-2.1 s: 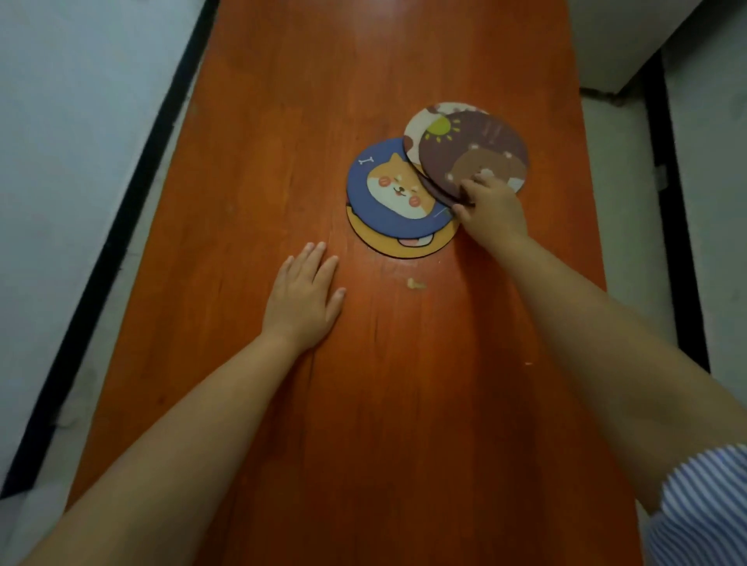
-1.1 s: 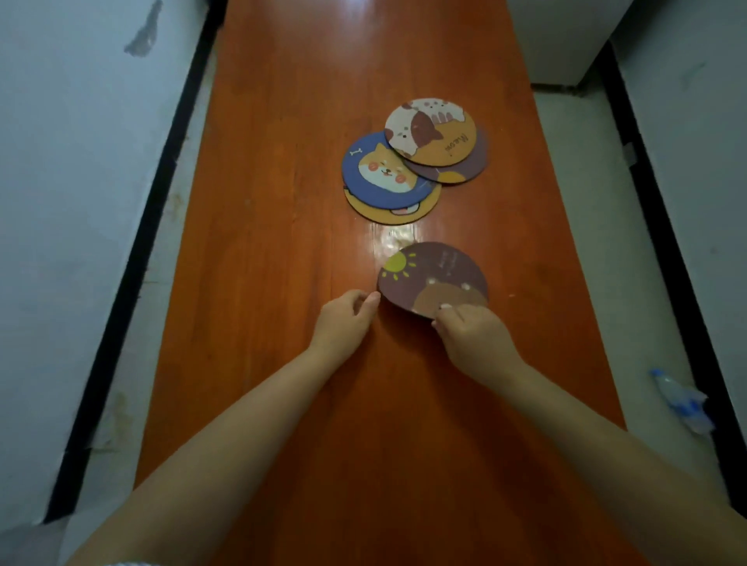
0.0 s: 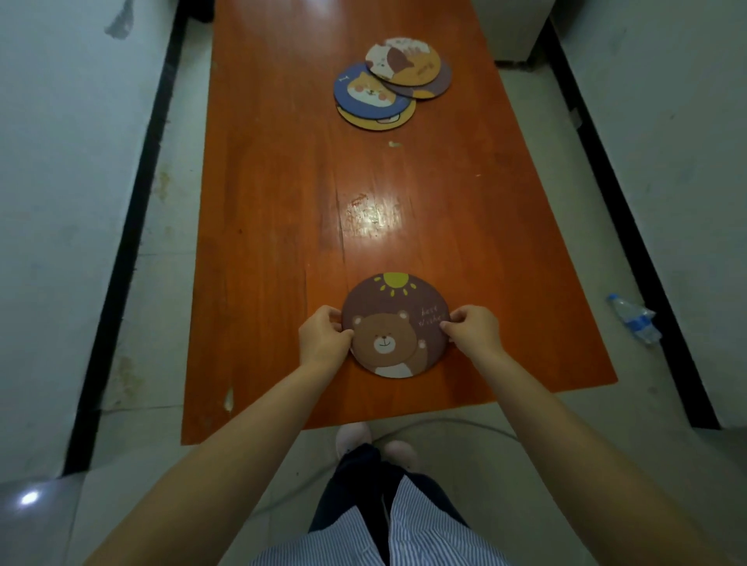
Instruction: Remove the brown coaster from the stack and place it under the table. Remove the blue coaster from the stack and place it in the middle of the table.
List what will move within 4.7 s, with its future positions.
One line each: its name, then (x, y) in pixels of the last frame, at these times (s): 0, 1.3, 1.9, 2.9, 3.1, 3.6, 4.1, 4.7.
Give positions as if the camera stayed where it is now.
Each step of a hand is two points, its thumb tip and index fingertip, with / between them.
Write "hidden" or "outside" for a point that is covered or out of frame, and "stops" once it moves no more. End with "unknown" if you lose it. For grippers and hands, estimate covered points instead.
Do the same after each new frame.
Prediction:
brown coaster with bear and sun: (396, 324) (415, 340) stops
blue coaster with dog: (370, 92) (370, 92) (370, 92) (366, 89) (359, 77) (262, 118) (259, 149) (271, 187)
left hand: (350, 328)/(339, 315) (119, 234)/(125, 234) (223, 124)/(229, 122) (269, 100)/(289, 91) (269, 101)/(289, 91) (245, 111)/(263, 117) (253, 120)/(276, 121) (276, 148)/(286, 154)
right hand: (441, 321)/(447, 327) (232, 238)/(254, 215) (298, 134)/(311, 146) (352, 109)/(351, 114) (346, 99)/(347, 101) (235, 132)/(238, 142) (287, 171)/(299, 184) (296, 219)/(299, 230)

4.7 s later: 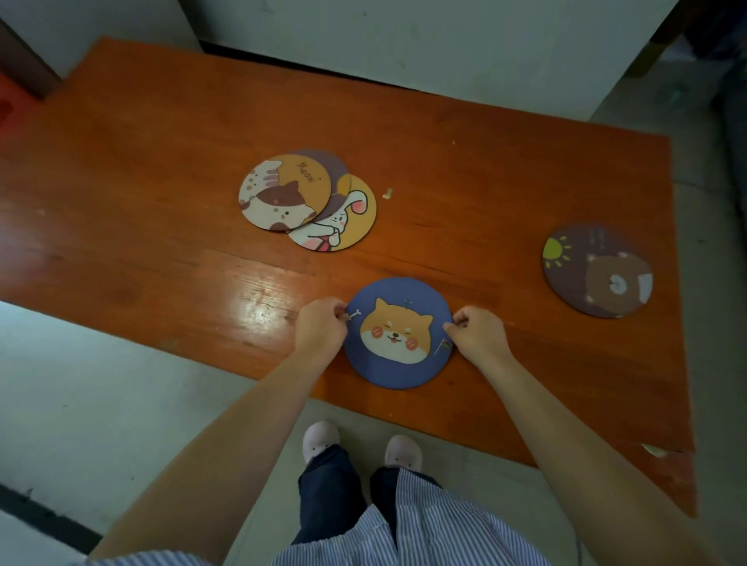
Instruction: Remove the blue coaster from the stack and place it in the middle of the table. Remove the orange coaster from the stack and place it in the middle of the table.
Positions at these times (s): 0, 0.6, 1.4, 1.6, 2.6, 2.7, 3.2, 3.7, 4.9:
orange coaster with cats: (285, 193) (285, 193) (288, 194) (289, 194) (155, 262) (158, 264) (158, 261) (156, 261) hidden
left hand: (341, 311)/(345, 306) (329, 310)/(326, 313) (114, 240)/(109, 221) (108, 243)/(104, 219) (117, 266)/(122, 251) (114, 265)/(120, 250) (112, 263)/(117, 249) (109, 260)/(112, 251) outside
right hand: (445, 321)/(452, 324) (426, 308)/(436, 294) (238, 216)/(260, 199) (252, 211)/(263, 203) (172, 269)/(194, 260) (185, 270)/(209, 262) (205, 259)/(215, 253) (193, 252)/(211, 244) outside

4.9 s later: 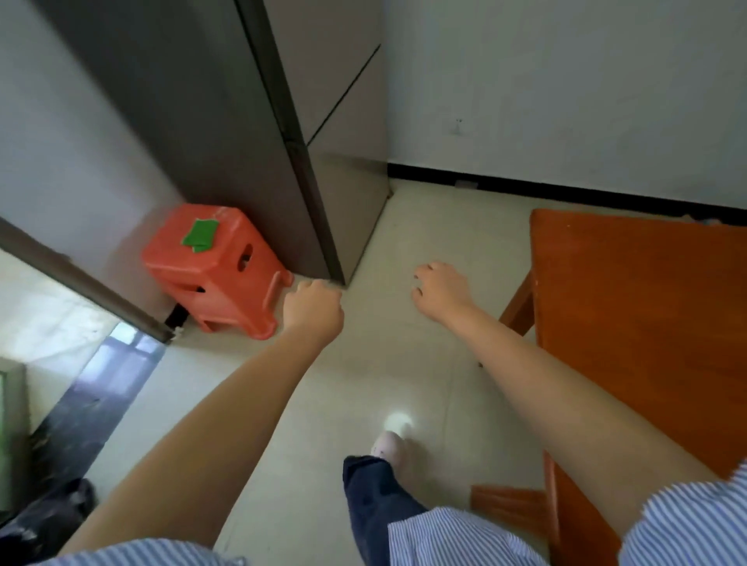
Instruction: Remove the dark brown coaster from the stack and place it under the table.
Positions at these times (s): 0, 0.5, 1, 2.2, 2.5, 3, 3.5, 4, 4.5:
dark brown coaster with pink bear and balloon: outside outside outside outside (732, 340) (600, 327) (620, 354) (624, 366) (624, 367)
left hand: (333, 300)/(330, 298) (446, 171)/(441, 173) (650, 233)/(640, 231) outside (703, 312)/(711, 313) (619, 301)/(640, 294) (637, 310)/(646, 317) (648, 323)/(647, 333) (661, 264)/(660, 271)
right hand: (416, 286)/(419, 274) (514, 183)/(520, 183) (711, 278)/(709, 287) outside (701, 330)/(678, 336) (616, 353)/(640, 379) (630, 402)/(620, 407) (625, 415)/(622, 419) (681, 310)/(687, 323)

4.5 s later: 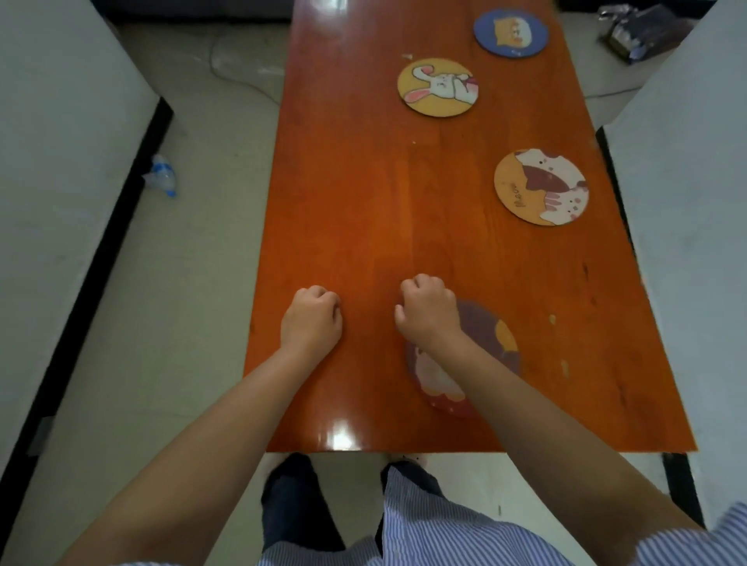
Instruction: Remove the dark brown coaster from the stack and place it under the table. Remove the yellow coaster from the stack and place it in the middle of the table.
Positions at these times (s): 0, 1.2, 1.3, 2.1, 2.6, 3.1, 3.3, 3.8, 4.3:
yellow coaster with rabbit: (438, 88) (438, 88) (438, 88) (435, 78) (381, 77) (368, 90) (352, 95) (344, 103) (341, 103)
left hand: (334, 302)/(335, 298) (325, 115)/(332, 113) (335, 98)/(343, 93) (365, 50)/(388, 45) (363, 57)/(375, 63) (373, 79)/(394, 78) (368, 86)/(384, 90) (354, 89)/(370, 90) (347, 82)/(365, 85)
right hand: (399, 298)/(407, 292) (376, 157)/(377, 163) (390, 136)/(395, 144) (432, 121)/(423, 113) (391, 98)/(388, 104) (371, 127)/(361, 119) (347, 131)/(340, 116) (344, 141)/(335, 127) (344, 136)/(344, 148)

